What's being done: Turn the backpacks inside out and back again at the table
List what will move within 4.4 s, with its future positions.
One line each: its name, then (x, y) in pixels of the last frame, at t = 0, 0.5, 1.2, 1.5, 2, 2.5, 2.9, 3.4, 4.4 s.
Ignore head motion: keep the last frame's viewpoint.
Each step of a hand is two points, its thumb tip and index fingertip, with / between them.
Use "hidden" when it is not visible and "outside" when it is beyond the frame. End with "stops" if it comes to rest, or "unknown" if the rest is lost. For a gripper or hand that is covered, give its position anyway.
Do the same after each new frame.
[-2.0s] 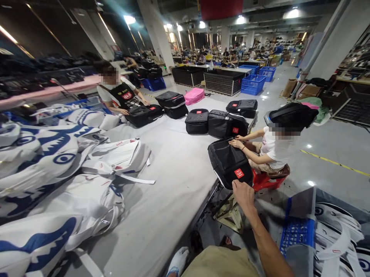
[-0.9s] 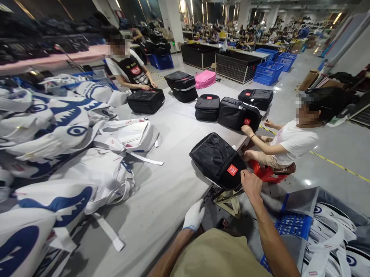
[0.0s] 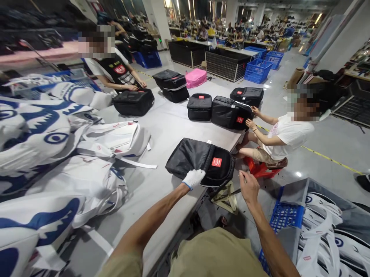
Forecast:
black-lined white backpack: (200, 162) (171, 178) (131, 210) (136, 210) (134, 211) (140, 211) (148, 201) (155, 194) (160, 183)
left hand: (200, 175)/(201, 174) (166, 208)/(166, 201) (107, 218)/(115, 212) (107, 217)/(115, 216) (106, 221)/(110, 218) (98, 220)/(100, 219) (115, 206)/(117, 204) (129, 189)/(129, 190) (141, 180)/(142, 180)
right hand: (240, 173)/(239, 172) (193, 168)/(194, 175) (145, 206)/(164, 212) (146, 215)/(167, 218) (139, 190)/(153, 197) (143, 204)/(154, 212) (156, 193)/(167, 201) (166, 186)/(178, 192) (175, 180)/(176, 171)

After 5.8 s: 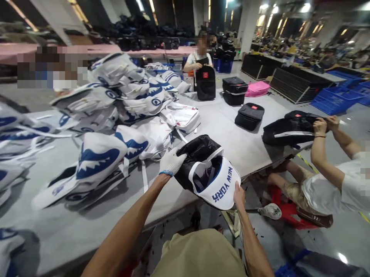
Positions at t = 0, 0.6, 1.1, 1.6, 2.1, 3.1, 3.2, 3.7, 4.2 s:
black-lined white backpack: (205, 169) (205, 175) (212, 202) (242, 236) (273, 207) (268, 206) (268, 207) (261, 219) (247, 207)
left hand: (185, 154)/(183, 155) (194, 161)/(196, 158) (213, 168)/(216, 162) (236, 212)/(256, 202) (268, 191)/(275, 191) (270, 192)/(255, 190) (272, 194)/(259, 193) (264, 190)/(259, 193) (235, 183)/(237, 183)
right hand: (237, 180)/(233, 189) (207, 173)/(207, 160) (213, 190)/(220, 190) (270, 239)/(272, 247) (289, 207)/(290, 226) (304, 203)/(293, 211) (312, 221)/(297, 222) (306, 230)/(294, 229) (292, 208)/(289, 225)

